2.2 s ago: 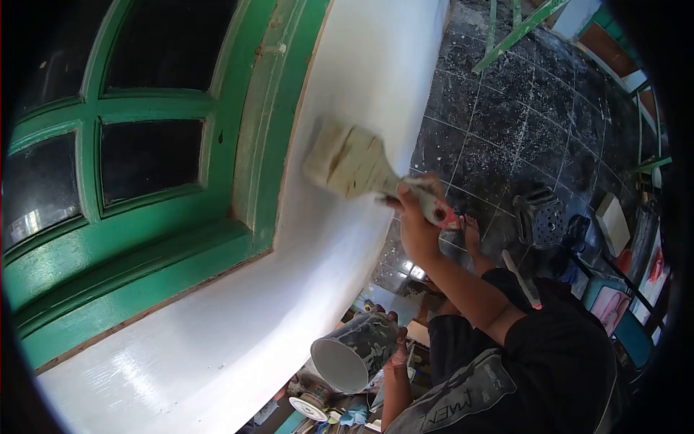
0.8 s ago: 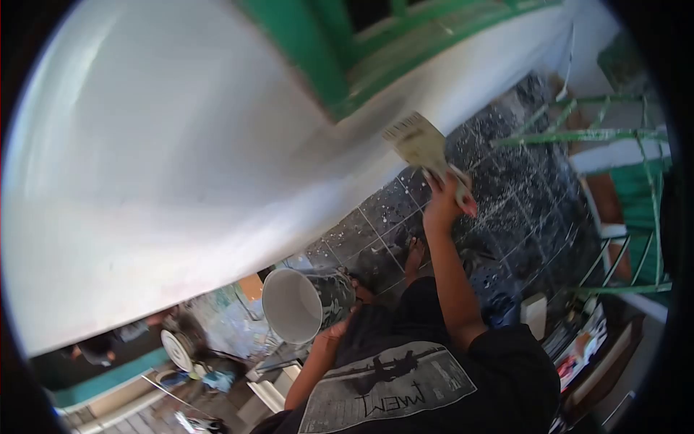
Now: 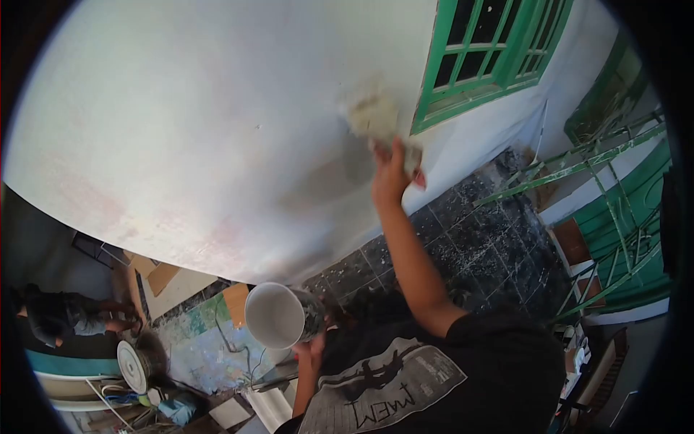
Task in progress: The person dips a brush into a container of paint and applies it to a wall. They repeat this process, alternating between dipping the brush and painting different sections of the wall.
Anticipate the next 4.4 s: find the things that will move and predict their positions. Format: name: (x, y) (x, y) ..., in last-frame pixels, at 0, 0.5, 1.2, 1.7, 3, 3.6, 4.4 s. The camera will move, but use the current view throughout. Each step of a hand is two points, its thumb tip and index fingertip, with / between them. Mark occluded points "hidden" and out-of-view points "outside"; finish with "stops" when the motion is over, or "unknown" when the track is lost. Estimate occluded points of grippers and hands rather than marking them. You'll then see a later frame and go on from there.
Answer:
wide paintbrush with red-tipped handle: (382, 128) (383, 130) (343, 214) (306, 292) (321, 269) (316, 274) (375, 263)
small paint-stained container: (283, 316) (296, 310) (304, 285) (329, 291) (317, 294) (312, 295) (369, 279)
left hand: (277, 322)/(292, 295) (281, 319)/(306, 295) (275, 299)/(299, 277) (294, 295)/(317, 277) (291, 289)/(304, 268) (283, 293)/(301, 271) (335, 283)/(356, 262)
right hand: (397, 140)/(406, 136) (393, 127)/(406, 125) (415, 34)/(406, 21) (313, 303)/(314, 288) (588, 163)/(614, 121) (599, 152)/(620, 121) (381, 272)/(376, 220)

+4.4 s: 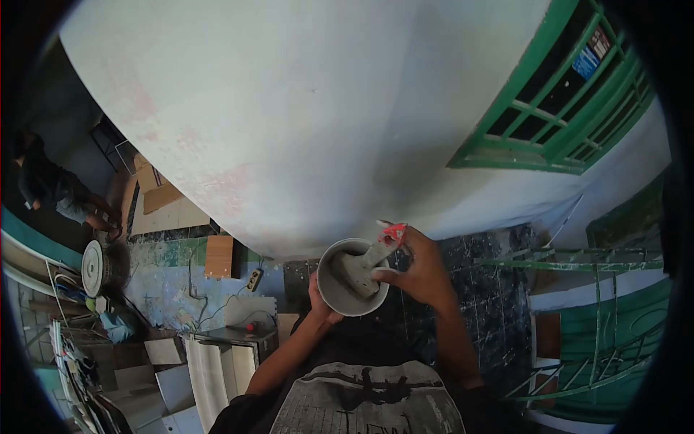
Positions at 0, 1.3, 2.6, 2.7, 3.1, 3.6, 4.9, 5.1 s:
wide paintbrush with red-tipped handle: (369, 260) (389, 256) (462, 284) (464, 288) (474, 305) (477, 316) (499, 288) (498, 285)
small paint-stained container: (352, 279) (369, 261) (405, 277) (409, 279) (413, 289) (416, 285) (433, 266) (433, 263)
left hand: (319, 268)/(347, 258) (327, 256)/(353, 247) (375, 277)/(398, 265) (378, 281)/(400, 267) (386, 293)/(408, 277) (385, 295)/(410, 278) (403, 275)/(431, 257) (404, 273)/(431, 254)
right hand: (371, 270)/(387, 221) (401, 251)/(411, 240) (471, 283)/(468, 274) (467, 294)/(468, 279) (480, 319)/(477, 310) (481, 326)/(480, 320) (500, 300)/(502, 287) (499, 298)/(502, 283)

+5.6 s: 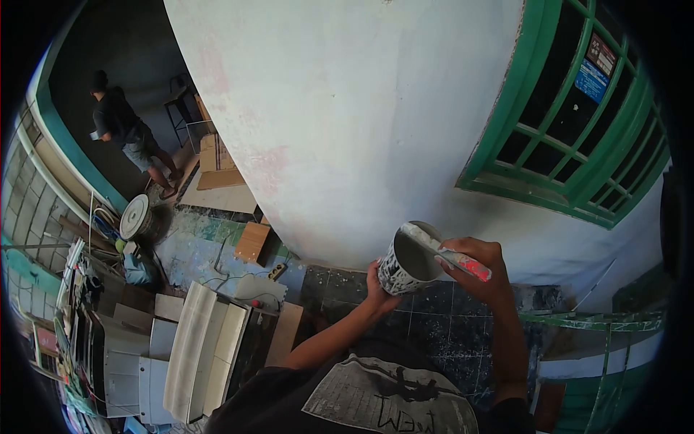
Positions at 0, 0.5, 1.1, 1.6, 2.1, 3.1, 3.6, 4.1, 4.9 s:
wide paintbrush with red-tipped handle: (439, 248) (450, 251) (463, 257) (454, 244) (422, 225) (380, 208) (364, 213) (371, 201) (360, 200)
small paint-stained container: (410, 259) (396, 266) (393, 272) (381, 263) (358, 243) (350, 229) (347, 232) (346, 235) (353, 231)
left hand: (380, 258)/(406, 252) (366, 265)/(391, 257) (363, 271)/(388, 263) (351, 263)/(376, 255) (329, 244)/(355, 236) (317, 227)/(343, 219) (314, 228)/(339, 222) (312, 232)/(334, 224) (319, 228)/(343, 221)
right hand: (443, 264)/(446, 246) (465, 249)/(473, 239) (474, 261)/(484, 255) (469, 244)/(477, 239) (436, 223)/(447, 217) (389, 210)/(403, 206) (373, 212)/(385, 207) (376, 206)/(387, 198) (361, 214)/(361, 198)

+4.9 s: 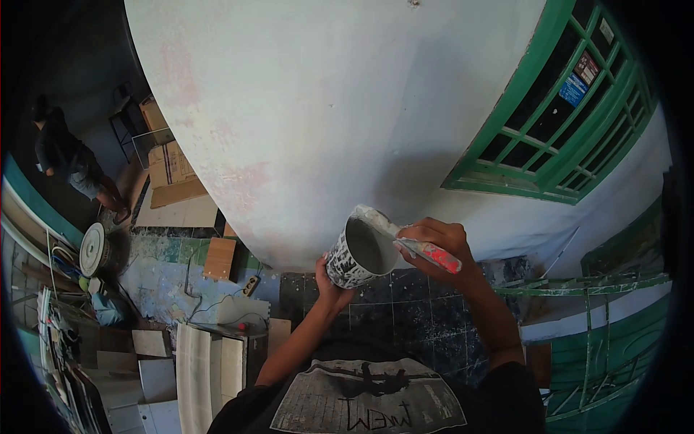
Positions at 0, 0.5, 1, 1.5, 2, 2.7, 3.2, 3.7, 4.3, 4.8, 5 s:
wide paintbrush with red-tipped handle: (401, 237) (430, 221) (512, 84) hidden hidden hidden outside hidden outside outside outside
small paint-stained container: (361, 252) (350, 240) (327, 238) (299, 247) hidden hidden (312, 249) (296, 251) (288, 245) (288, 247) (279, 251)
left hand: (323, 254)/(348, 243) (314, 248)/(343, 235) (297, 250)/(332, 235) (275, 262)/(300, 249) unknown
right hand: (403, 251)/(403, 236) (449, 216)/(454, 206) (535, 93)/(542, 91) unknown

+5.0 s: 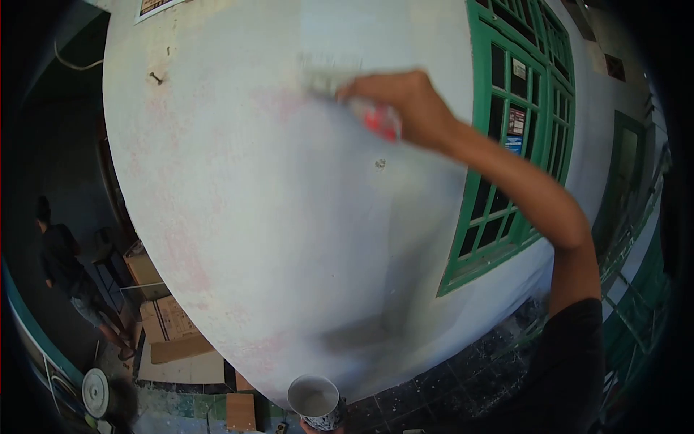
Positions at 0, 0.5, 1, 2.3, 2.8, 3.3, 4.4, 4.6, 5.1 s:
wide paintbrush with red-tipped handle: (347, 95) (365, 203) (365, 153) (435, 99) (419, 240) (434, 144) (468, 25) (466, 160) hidden
small paint-stained container: (316, 401) (292, 413) (306, 405) (313, 404) (314, 399) (305, 401) (361, 372) (367, 377) (365, 385)
left hand: (300, 416)/(317, 400) (285, 427)/(298, 416) (294, 417)/(308, 398) (301, 419)/(317, 394) (296, 414)/(319, 392) (288, 416)/(310, 393) (350, 390)/(361, 370) (356, 396)/(366, 375) unknown
right hand: (372, 111)/(345, 95) (374, 212)/(368, 199) (386, 177)/(363, 167) (441, 113)/(445, 101) (426, 253)/(423, 240) (431, 140)/(440, 134) (466, 28)/(474, 25) (480, 176)/(470, 175) unknown

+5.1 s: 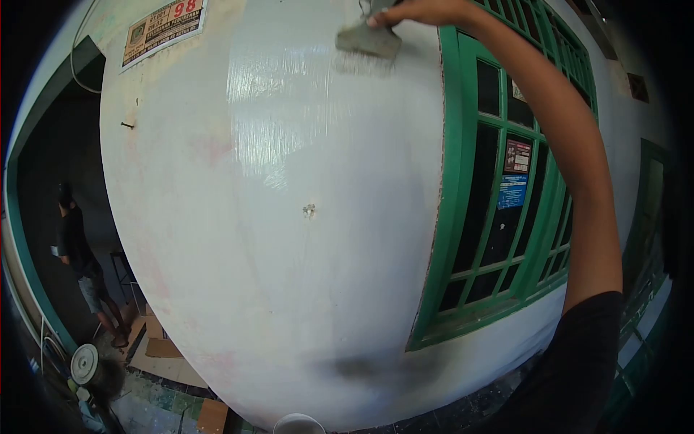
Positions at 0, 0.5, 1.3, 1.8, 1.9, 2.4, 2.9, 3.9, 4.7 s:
wide paintbrush with red-tipped handle: hidden hidden hidden (440, 54) (455, 73) (437, 290) (450, 262) (473, 199) (441, 286)
small paint-stained container: (305, 422) (306, 427) (312, 423) (316, 420) (316, 424) outside outside outside outside

